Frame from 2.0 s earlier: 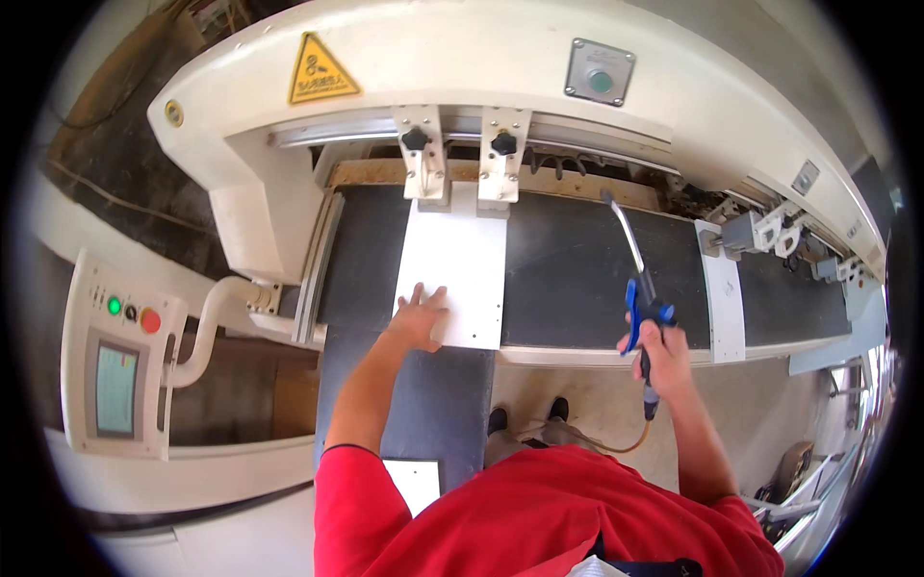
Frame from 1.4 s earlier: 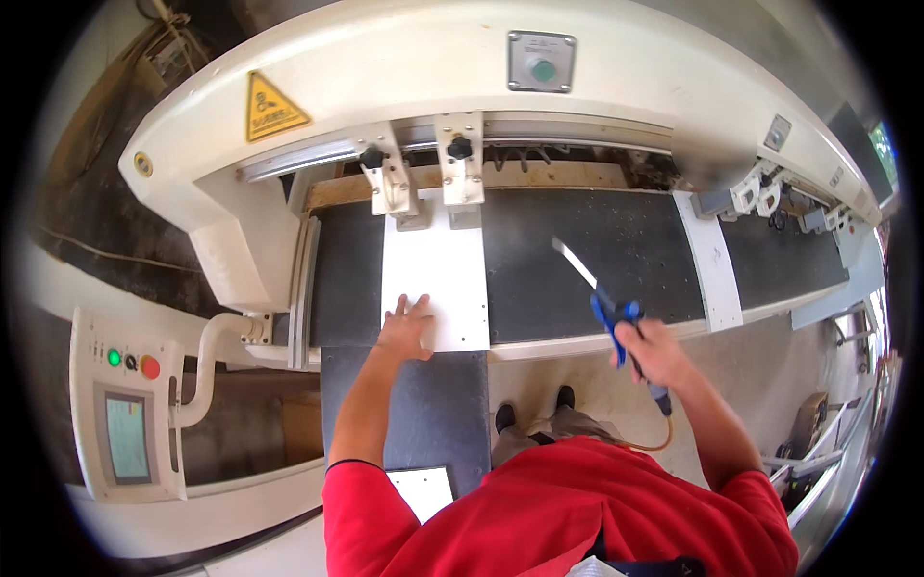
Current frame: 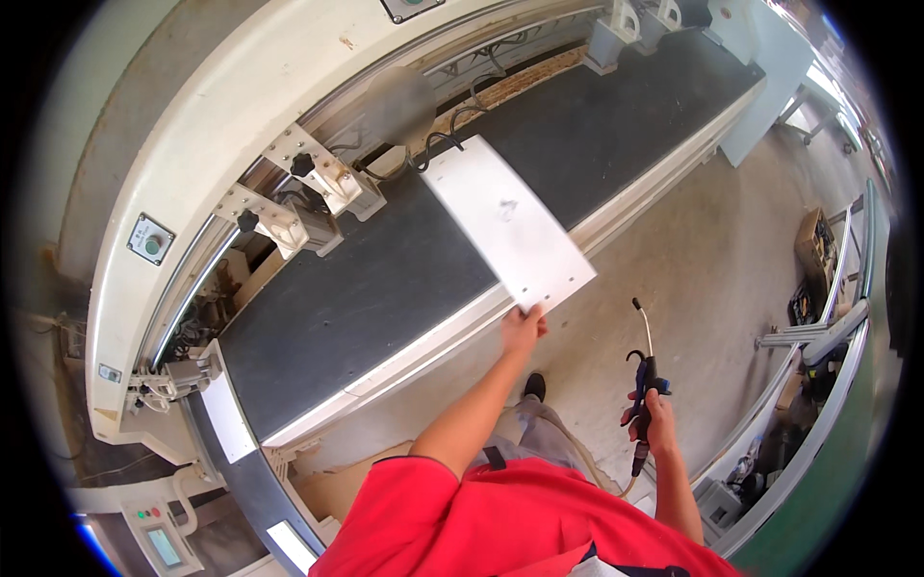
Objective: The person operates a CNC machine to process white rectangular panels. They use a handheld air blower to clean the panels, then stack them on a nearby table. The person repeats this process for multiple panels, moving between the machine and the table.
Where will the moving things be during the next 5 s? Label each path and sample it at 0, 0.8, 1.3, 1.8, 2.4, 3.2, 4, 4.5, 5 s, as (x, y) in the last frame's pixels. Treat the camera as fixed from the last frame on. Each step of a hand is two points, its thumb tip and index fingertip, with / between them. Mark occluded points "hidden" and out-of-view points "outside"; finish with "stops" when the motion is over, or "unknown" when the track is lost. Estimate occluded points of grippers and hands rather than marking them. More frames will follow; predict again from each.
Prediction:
blue and black air blow gun: (645, 389) (418, 426) (371, 549) (462, 414) (559, 320) (540, 137) (560, 200) (536, 359) (329, 455)
long narrow white panel: (507, 221) (574, 171) stops
small white drilled panel: (293, 547) (311, 557) (323, 574) (315, 434) (383, 271) (378, 251) stops
left hand: (537, 308)/(537, 314) (338, 568)/outside outside (352, 472)/(347, 458) (430, 326)/(414, 309) (413, 298)/(404, 277) (404, 302)/(398, 276) (344, 364)/(327, 352) (280, 446)/(263, 444)
right hand: (654, 385)/(632, 396) (418, 438)/(440, 440) (359, 549)/(382, 545) (460, 414)/(472, 422) (567, 321)/(562, 340) (542, 137)/(528, 164) (564, 209)/(563, 242) (542, 369)/(541, 383) (328, 462)/(349, 466)

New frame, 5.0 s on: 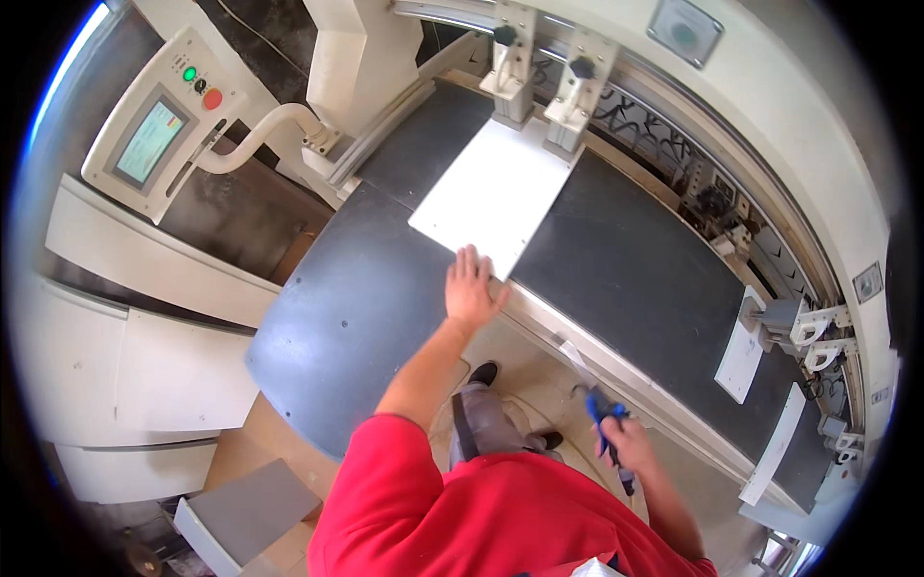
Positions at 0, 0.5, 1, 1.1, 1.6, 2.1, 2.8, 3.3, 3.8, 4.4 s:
blue and black air blow gun: (603, 411) (581, 387) (633, 406) (633, 394) (605, 306) (618, 309) (701, 164) (597, 482) (593, 549) (699, 507)
wide white drilled panel: (494, 192) (543, 248) (594, 303) (595, 301) (488, 227) (508, 194) (515, 190) (517, 189) (528, 199) (528, 199)
small white drilled panel: (742, 353) (742, 353) (742, 353) (742, 353) (742, 353) (742, 353) (742, 353) (742, 353) (742, 353) (735, 378)
left hand: (505, 291)/(486, 259) (513, 272)/(509, 237) (579, 289)/(582, 252) (582, 267)/(586, 231) (416, 294)/(438, 247) (465, 275)/(491, 227) (456, 257)/(490, 213) (449, 252)/(479, 208) (667, 375)/(692, 369) (739, 414)/(743, 402)
right hand: (609, 422)/(600, 436) (586, 391)/(570, 402) (637, 409)/(617, 414) (637, 400)/(615, 406) (608, 306)/(592, 309) (615, 314)/(603, 308) (682, 179)/(673, 218) (591, 494)/(571, 503) (592, 556)/(575, 561) (702, 509)/(688, 505)

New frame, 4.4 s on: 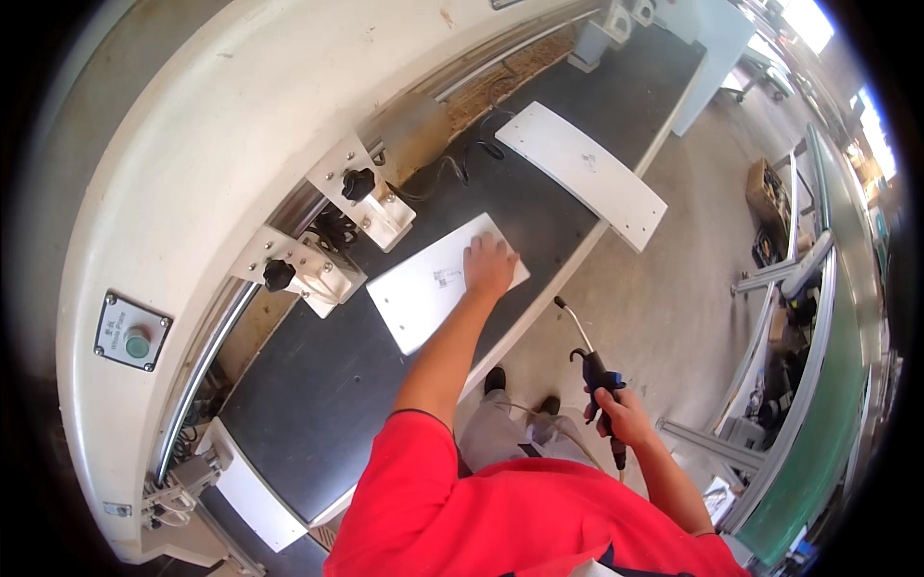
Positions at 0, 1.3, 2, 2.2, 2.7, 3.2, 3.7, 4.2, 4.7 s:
blue and black air blow gun: (601, 381) (614, 247) (640, 210) (624, 304) (645, 422) (667, 466) (685, 488) (660, 478) (459, 534)
small white drilled panel: (446, 281) (404, 282) (404, 284) hidden hidden hidden hidden (403, 281) (403, 281)
left hand: (511, 257)/(497, 245) (445, 324)/(427, 303) (425, 323)/(420, 304) (407, 321)/(389, 310) (567, 366)/(560, 346) (565, 422)/(559, 403) (552, 482)/(546, 467) (473, 525)/(457, 517) (299, 525)/(282, 526)
right hand: (600, 388)/(590, 393) (622, 254)/(608, 274) (657, 220)/(635, 231) (624, 313)/(617, 330) (641, 439)/(633, 449) (663, 481)/(653, 491) (684, 500)/(670, 507) (662, 482)/(641, 488) (464, 546)/(470, 540)

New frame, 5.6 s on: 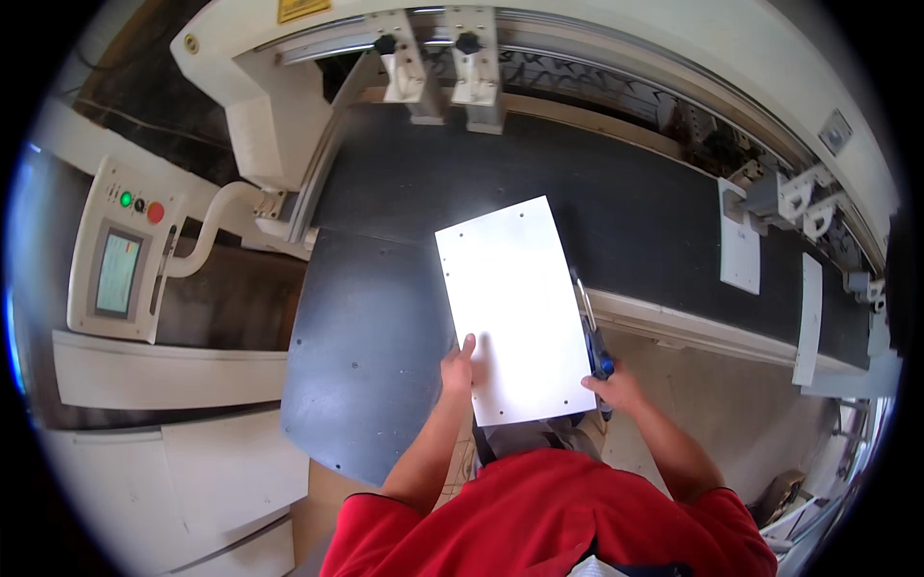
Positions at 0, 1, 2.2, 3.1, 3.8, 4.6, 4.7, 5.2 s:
blue and black air blow gun: (599, 361) (716, 505) (759, 405) (790, 283) (790, 283) hidden hidden hidden
wide white drilled panel: (514, 310) (700, 345) (663, 318) (696, 304) (785, 370) (878, 380) (871, 395) (865, 422)
long narrow white panel: (810, 319) (810, 319) (810, 319) (810, 319) (810, 319) (838, 389) (842, 441) hidden
small white drilled panel: (739, 241) (739, 241) (739, 241) (731, 291) (809, 361) (822, 434) (824, 461) hidden
left hand: (476, 340)/(473, 352) (595, 314)/(594, 303) (579, 264)/(564, 283) (596, 272)/(559, 278) (736, 331)/(706, 330) (856, 364)/(844, 358) (862, 370)/(852, 366) (871, 408)/(867, 402)
right hand: (587, 381)/(592, 359) (698, 506)/(699, 498) (742, 416)/(741, 412) (709, 335)/(736, 326) (805, 380)/(803, 378) (812, 449)/(812, 444) (812, 478)/(809, 480) (833, 501)/(826, 508)

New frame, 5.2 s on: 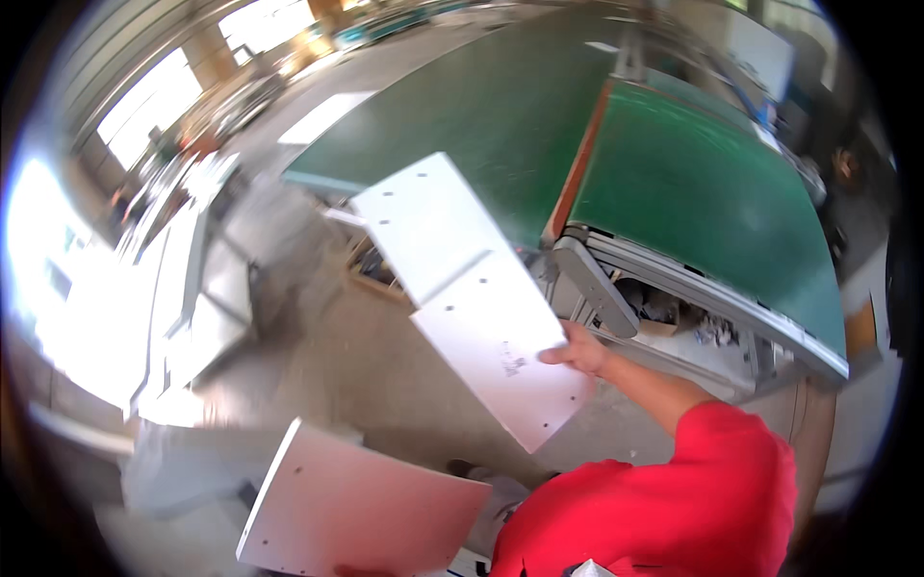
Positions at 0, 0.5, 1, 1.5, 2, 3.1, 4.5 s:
wide white drilled panel: (361, 512) (214, 298) (191, 252) (188, 197) (192, 180) (209, 182) (216, 193)
long narrow white panel: (448, 260) (343, 146) (251, 126) (258, 123) (229, 123) (215, 155) (221, 167)
small white drilled panel: (502, 351) (346, 204) (251, 156) (255, 151) (236, 137) (221, 154) (228, 164)
left hand: (349, 547)/(342, 538) (197, 305)/(219, 293) (174, 249)/(184, 255) (171, 204)/(179, 211) (178, 185)/(185, 189) (200, 186)/(204, 189) (213, 192)/(208, 201)
right hand: (545, 366)/(538, 339) (382, 218)/(390, 214) (272, 162)/(279, 163) (269, 151)/(277, 150) (247, 135)/(250, 136) (228, 154)/(230, 154) (237, 160)/(238, 160)

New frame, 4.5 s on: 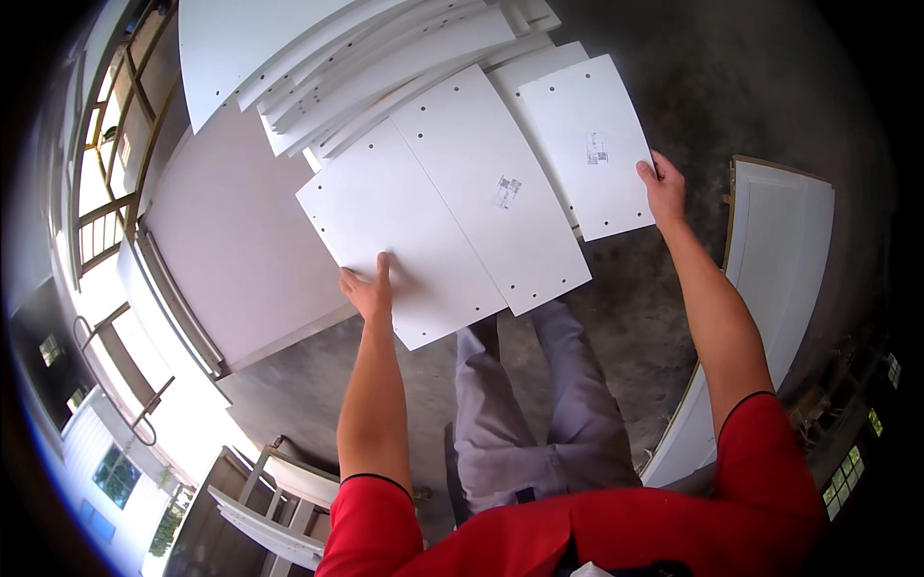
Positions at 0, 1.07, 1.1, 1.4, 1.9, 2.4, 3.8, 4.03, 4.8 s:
left hand: (387, 256)/(341, 270) (575, 444)/(585, 421) (575, 465)/(584, 444) (544, 549)/(553, 538) outside outside outside outside outside
right hand: (638, 165)/(642, 154) (424, 492)/(421, 490) (429, 495)/(426, 493) (471, 537)/(471, 531) (446, 556)/(447, 552) outside outside outside outside

